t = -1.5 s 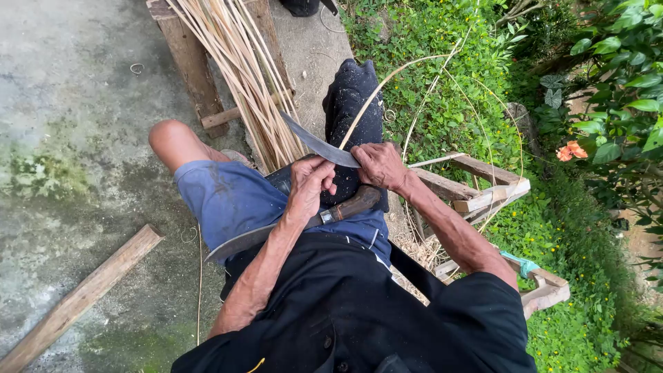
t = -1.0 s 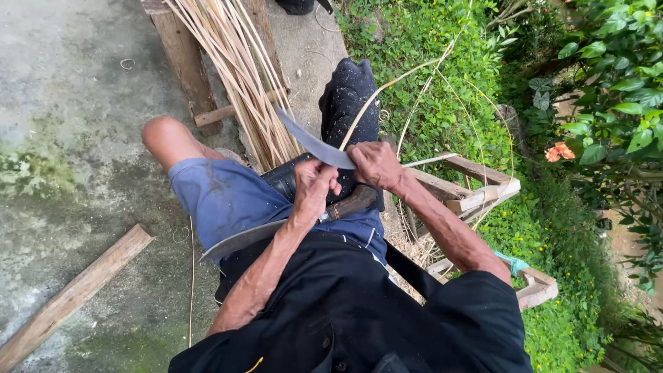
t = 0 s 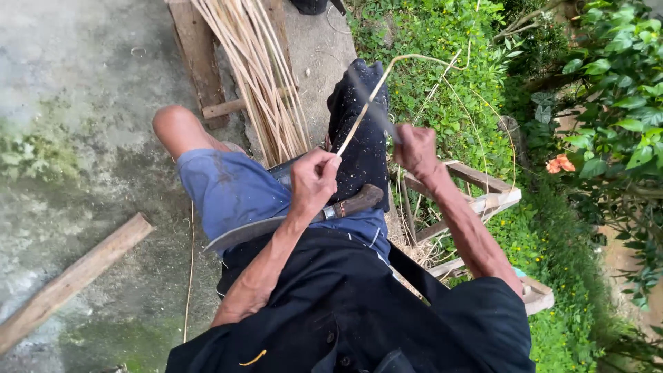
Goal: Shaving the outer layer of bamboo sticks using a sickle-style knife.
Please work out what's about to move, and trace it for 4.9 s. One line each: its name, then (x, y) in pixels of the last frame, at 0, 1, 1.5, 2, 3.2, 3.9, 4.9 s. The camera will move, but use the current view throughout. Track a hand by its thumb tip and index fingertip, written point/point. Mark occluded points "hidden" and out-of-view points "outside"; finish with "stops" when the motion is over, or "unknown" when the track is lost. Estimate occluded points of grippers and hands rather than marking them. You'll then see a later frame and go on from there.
curved sickle knife: (381, 118) (406, 53) (423, 12) outside (327, 110) (350, 93) (332, 127)
long thin bamboo strip: (351, 133) (359, 137) (350, 118) (317, 118) (325, 136) (331, 131) (331, 142)
left hand: (338, 159)/(340, 163) (337, 176)/(342, 167) (296, 211)/(297, 206) (279, 253)/(285, 229) (324, 139)/(330, 121) (324, 153)/(331, 134) (328, 152)/(335, 136)
right hand: (397, 134)/(399, 139) (391, 68)/(378, 77) (405, 12)/(403, 26) outside (349, 122)/(349, 116) (371, 111)/(372, 112) (359, 139)/(356, 135)

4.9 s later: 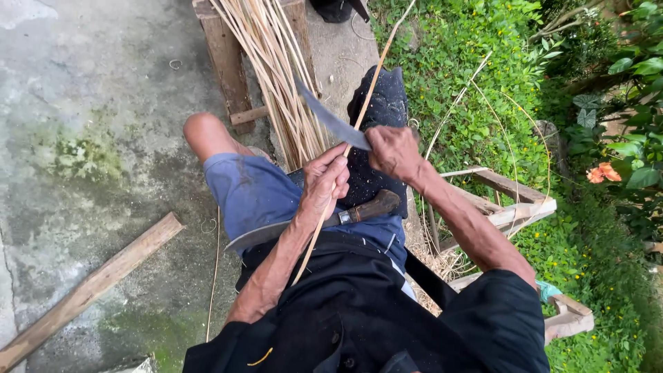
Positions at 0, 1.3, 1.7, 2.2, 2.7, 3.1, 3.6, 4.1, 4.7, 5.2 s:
curved sickle knife: (349, 135) (349, 133) (346, 116) (398, 60) (423, 30) (404, 39) (370, 101) (377, 97) (382, 90) (375, 111)
long thin bamboo strip: (347, 149) (343, 151) (333, 138) (351, 137) (361, 143) (363, 124) (368, 126) (356, 132) (353, 133) (356, 142)
left hand: (344, 159)/(351, 143) (336, 160)/(346, 144) (328, 145)/(338, 129) (336, 159)/(346, 140) (324, 239)/(326, 218) (360, 137)/(370, 124) (360, 143)/(368, 137) (349, 149)/(358, 135) (345, 155)/(356, 141) (345, 160)/(351, 144)
right hand: (375, 147)/(372, 142) (371, 147)/(369, 139) (370, 127)/(370, 125) (395, 80)/(391, 93) (401, 47)/(400, 55) (384, 57)/(380, 68) (396, 112)/(396, 114) (396, 111)/(396, 115) (394, 105)/(397, 113) (395, 120)/(397, 126)

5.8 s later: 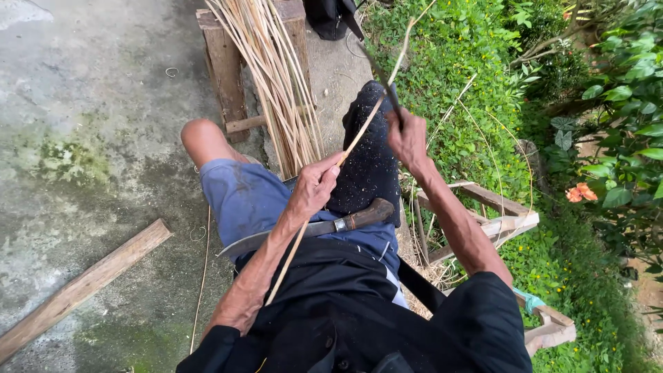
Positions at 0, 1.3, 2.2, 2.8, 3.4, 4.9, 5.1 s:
curved sickle knife: (392, 95) (381, 67) (354, 109) (371, 96) (341, 141) (380, 57) (375, 99)
long thin bamboo strip: (347, 152) (351, 129) (344, 142) (348, 148) (342, 157) (349, 142) (342, 142)
left hand: (337, 169)/(346, 153) (350, 142)/(357, 122) (340, 150)/(349, 141) (344, 162)/(350, 144) (343, 161)/(344, 154) (349, 151)/(358, 136) (345, 142)/(352, 126)
right hand: (391, 115)/(391, 119) (367, 93)/(360, 105) (373, 117)/(375, 119) (391, 105)/(390, 112) (368, 146)/(366, 139) (367, 82)/(363, 93) (373, 102)/(373, 111)

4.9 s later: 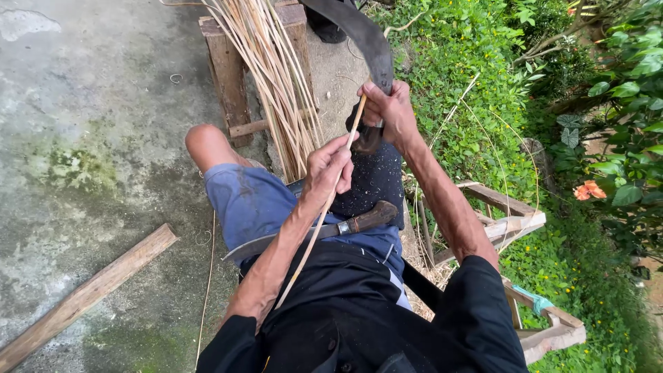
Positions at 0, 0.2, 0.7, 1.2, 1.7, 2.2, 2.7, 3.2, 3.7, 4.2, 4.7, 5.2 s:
curved sickle knife: (379, 60) (374, 102) (335, 147) (370, 101) (333, 146) (351, 127) (346, 136) (394, 71) (399, 66) (374, 85) (358, 136) (349, 149)
long thin bamboo strip: (348, 145) (341, 146) (333, 174) (333, 166) (329, 177) (335, 181) (335, 182) (343, 191) (344, 183) (335, 188) (335, 204) (328, 207)
left hand: (348, 154)/(358, 139) (345, 146)/(352, 129) (342, 155)/(348, 156) (338, 156)/(346, 139) (335, 154)/(342, 149) (342, 160)/(345, 155) (343, 161)/(344, 157) (338, 202)/(343, 188) (341, 191)/(346, 185) (352, 156)/(358, 140) (354, 164)/(359, 151) (348, 163)/(352, 159)
right hand: (366, 85)/(362, 96) (372, 105)/(372, 114) (364, 140)/(362, 139) (389, 113)/(387, 115) (362, 144)/(357, 134) (374, 124)/(374, 124) (377, 132)/(377, 135) (393, 84)/(377, 101) (384, 84)/(386, 96) (380, 104)/(376, 118) (381, 142)/(383, 141) (371, 161)/(369, 155)

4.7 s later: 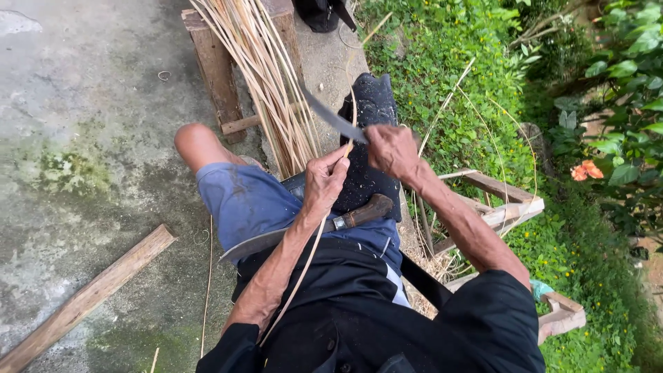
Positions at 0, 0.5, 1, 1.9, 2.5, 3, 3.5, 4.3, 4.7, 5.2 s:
curved sickle knife: (350, 131) (341, 145) (372, 97) (370, 97) (337, 158) (342, 144) (334, 153) (337, 150) (343, 146) (362, 114)
long thin bamboo strip: (329, 202) (322, 206) (326, 208) (331, 198) (323, 205) (315, 207) (318, 208) (317, 210) (317, 217) (321, 226)
left hand: (347, 161)/(351, 147) (341, 160)/(344, 155) (340, 181)/(347, 166) (351, 154)/(359, 141) (339, 164)/(347, 156) (331, 167)/(342, 155) (330, 164)/(341, 158) (331, 165)/(337, 162) (332, 170)/(338, 164) (334, 181)/(338, 165)
right hand: (374, 137)/(376, 136) (364, 156)/(362, 150) (374, 117)/(371, 127) (373, 117)/(368, 128) (362, 154)/(360, 155) (364, 152)/(363, 148) (358, 161)/(354, 152) (361, 147)/(362, 148) (372, 144)/(372, 147) (377, 131)/(379, 135)

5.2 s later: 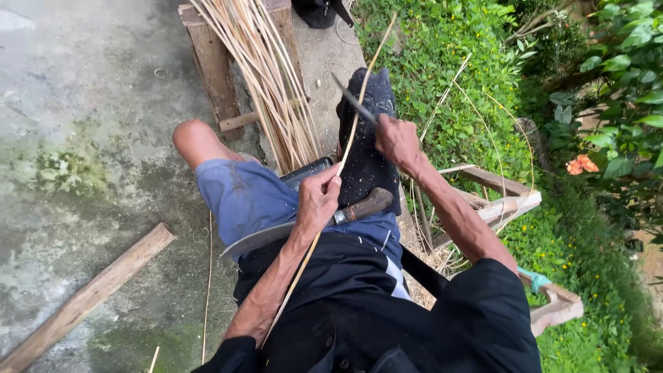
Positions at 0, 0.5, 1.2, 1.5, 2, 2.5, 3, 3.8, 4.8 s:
curved sickle knife: (366, 114) (388, 89) (389, 83) (380, 101) (354, 136) (349, 139) (353, 141) (370, 117) (361, 130)
long thin bamboo strip: (323, 223) (327, 218) (320, 212) (321, 209) (318, 219) (318, 221) (314, 225) (311, 228) (314, 219)
left hand: (337, 178)/(341, 163) (322, 230)/(325, 223) (344, 164)/(351, 155) (351, 154)/(358, 148) (343, 166)/(347, 168) (342, 172)/(350, 178) (337, 175)/(347, 178) (336, 182)/(343, 188) (309, 226)/(311, 231)
right hand: (381, 132)/(383, 135) (378, 104)/(380, 115) (372, 107)/(381, 112) (379, 116)/(381, 132) (371, 150)/(370, 149) (375, 145)/(378, 146) (371, 155)/(370, 157) (392, 129)/(393, 135) (377, 142)/(381, 144)

